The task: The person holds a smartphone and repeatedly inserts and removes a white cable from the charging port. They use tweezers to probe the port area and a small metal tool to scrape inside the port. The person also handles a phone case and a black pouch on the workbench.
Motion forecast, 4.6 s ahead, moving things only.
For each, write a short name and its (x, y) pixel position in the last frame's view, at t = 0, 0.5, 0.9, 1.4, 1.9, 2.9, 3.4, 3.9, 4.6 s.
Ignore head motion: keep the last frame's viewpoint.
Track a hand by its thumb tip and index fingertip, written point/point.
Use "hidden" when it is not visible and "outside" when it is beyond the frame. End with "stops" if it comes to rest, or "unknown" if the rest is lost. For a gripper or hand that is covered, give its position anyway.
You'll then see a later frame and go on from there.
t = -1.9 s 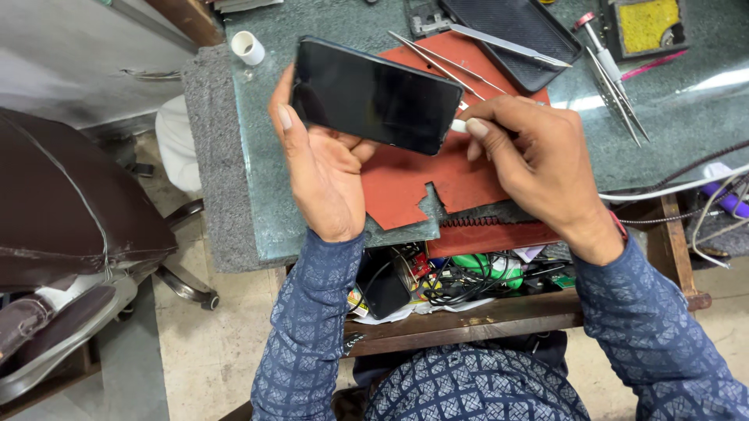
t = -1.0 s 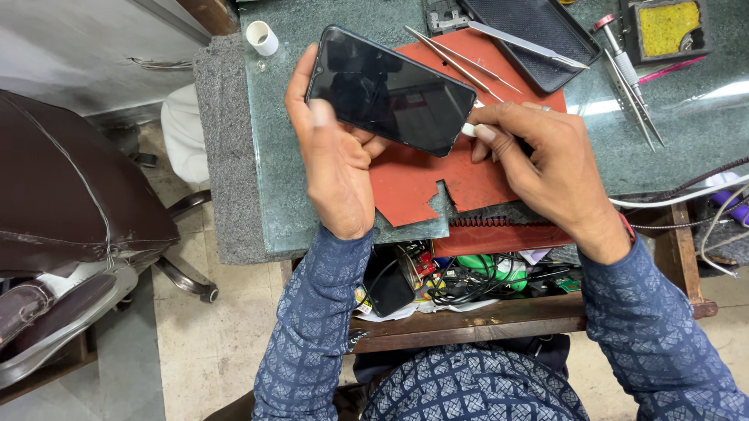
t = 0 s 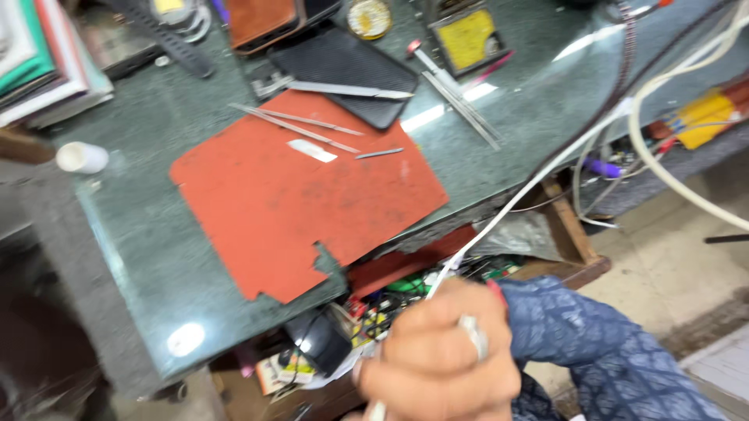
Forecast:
blue smartphone: hidden hidden hidden hidden (181, 226) (206, 227) (209, 216) stops
white charging cable: (529, 187) (570, 162) (556, 169) (543, 169) (475, 215) (482, 220) (486, 228) stops
right hand: (375, 371)/(365, 380) (366, 383)/(400, 402) (381, 366)/(374, 377) (362, 365)/(352, 356) (319, 253)/(308, 233) (321, 247)/(314, 240) (316, 235)/(310, 228) stops

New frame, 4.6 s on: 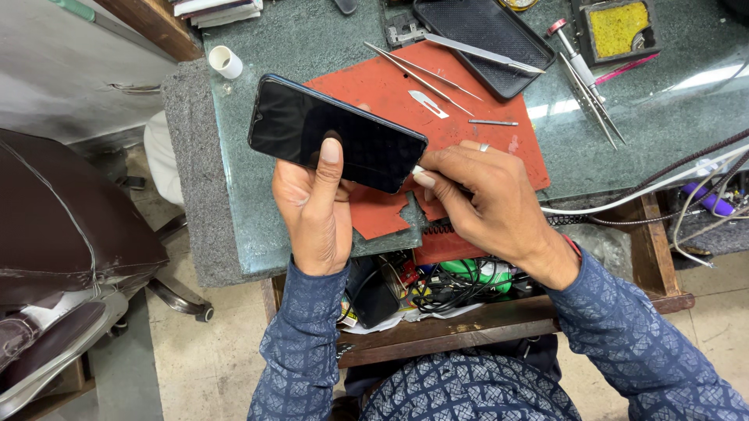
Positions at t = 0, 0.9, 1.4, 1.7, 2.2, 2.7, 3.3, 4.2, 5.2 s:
blue smartphone: (337, 132) (339, 127) (313, 121) (321, 128) (353, 110) (346, 117) (346, 116) (315, 114) (311, 113)
white charging cable: (626, 198) (621, 199) (632, 204) (666, 247) (717, 313) (717, 313) (717, 313) hidden hidden
small scalpel blade: (428, 104) (428, 104) (428, 104) (428, 104) (428, 104) (428, 104) (428, 104) hidden (405, 146)
left hand: (333, 147)/(321, 113) (330, 141)/(320, 97) (304, 140)/(288, 93) (324, 147)/(270, 95) (396, 120)/(278, 20) (386, 127)/(291, 35) (385, 127)/(302, 47) (339, 101)/(259, 61) (329, 99)/(244, 80)
right hand: (425, 178)/(418, 167) (426, 173)/(418, 169) (441, 198)/(415, 153) (602, 298)/(560, 276) (449, 200)/(433, 154) (418, 186)/(404, 150) (411, 187)/(403, 154) (422, 108)/(436, 105) (416, 155)/(409, 138)

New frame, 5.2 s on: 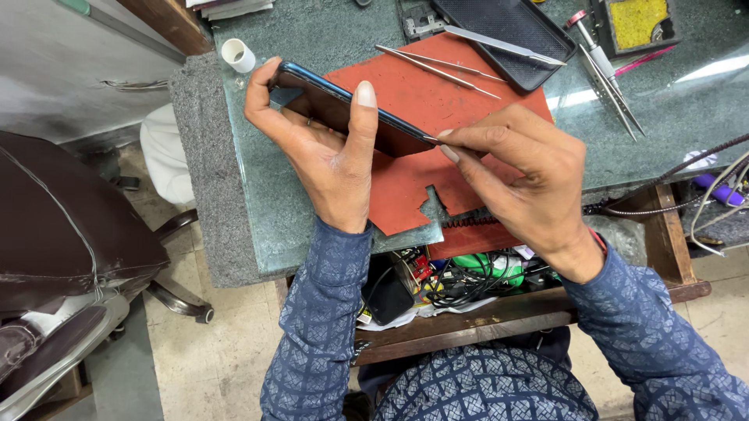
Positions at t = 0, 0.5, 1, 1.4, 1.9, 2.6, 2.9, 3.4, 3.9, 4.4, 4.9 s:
blue smartphone: (345, 108) (346, 108) (349, 114) (345, 117) (346, 122) (343, 120) (347, 118) (350, 125) (338, 123) (338, 125) (344, 120)
left hand: (365, 93)/(277, 74) (369, 97)/(283, 76) (373, 99)/(285, 94) (370, 101)/(283, 95) (368, 103)/(283, 105) (365, 104)/(281, 100) (370, 101)/(282, 91) (380, 106)/(290, 100) (358, 113)/(291, 101) (359, 112)/(296, 105) (365, 112)/(294, 96)
right hand: (453, 150)/(449, 133) (455, 151)/(448, 137) (455, 146)/(448, 140) (453, 138)/(447, 131) (452, 148)/(435, 130) (449, 138)/(445, 136) (441, 147)/(443, 143) (443, 154)/(423, 132) (431, 143)/(415, 130) (425, 146)/(402, 118) (444, 138)/(428, 131)

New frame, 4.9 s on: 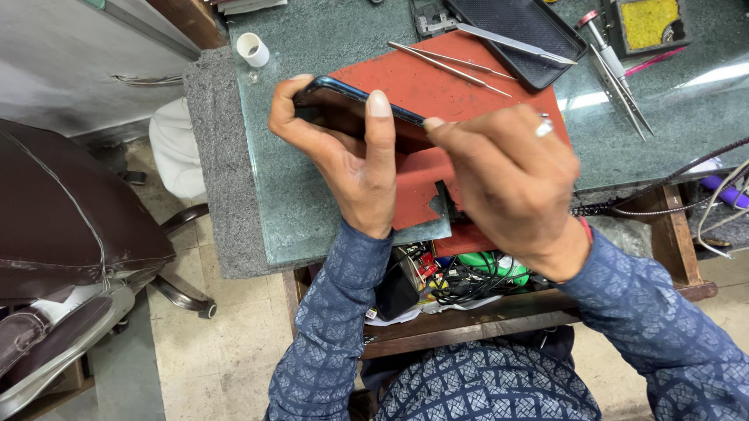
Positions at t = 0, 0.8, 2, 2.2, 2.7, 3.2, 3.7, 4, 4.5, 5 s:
blue smartphone: (357, 111) (379, 107) (424, 131) (424, 134) (454, 142) (409, 126) (416, 94) (474, 101) (498, 80) (474, 55)
left hand: (378, 103)/(309, 87) (407, 106)/(332, 67) (463, 152)/(407, 91) (466, 156)/(414, 93) (483, 167)/(459, 112) (450, 142)/(383, 85) (373, 100)/(362, 91) (423, 119)/(435, 96) (459, 134)/(467, 86) (442, 108)/(446, 56)
right hand: (455, 130)/(441, 122) (454, 150)/(448, 128) (447, 128)/(459, 110) (451, 131)/(463, 114) (510, 157)/(511, 137) (498, 166)/(488, 130) (505, 102)/(506, 84) (533, 63)/(513, 57) (442, 136)/outside (431, 120)/(482, 3)

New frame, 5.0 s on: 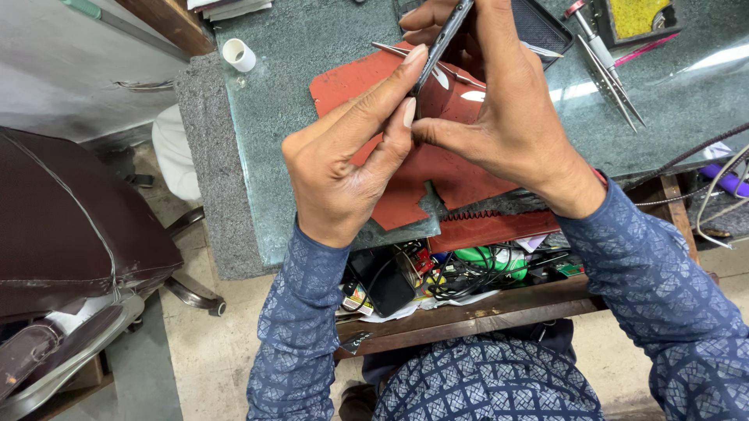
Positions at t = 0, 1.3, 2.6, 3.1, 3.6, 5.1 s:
blue smartphone: (442, 56) (436, 67) (440, 91) (408, 122) (374, 136) (387, 141)
left hand: (413, 110)/(410, 60) (399, 92)/(406, 53) (426, 67)/(425, 48) (364, 114)/(385, 56) (324, 127)/(333, 79) (337, 169)/(325, 123)
right hand: (409, 121)/(445, 5) (397, 131)/(437, 23) (401, 140)/(449, 20) unknown

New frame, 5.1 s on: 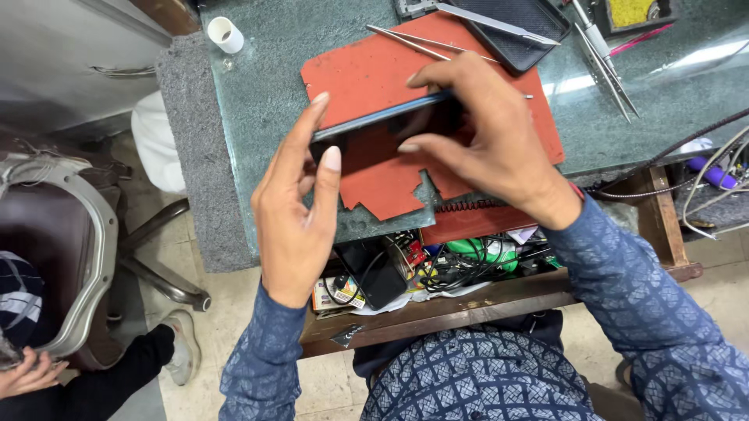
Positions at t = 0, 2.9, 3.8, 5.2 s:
blue smartphone: (384, 126) (318, 93) (323, 98) (318, 92)
left hand: (332, 154)/(320, 106) (336, 90)/(279, 49) (347, 97)/(283, 56) (343, 89)/(289, 54)
right hand: (408, 150)/(419, 85) outside (426, 134)/(432, 127) unknown

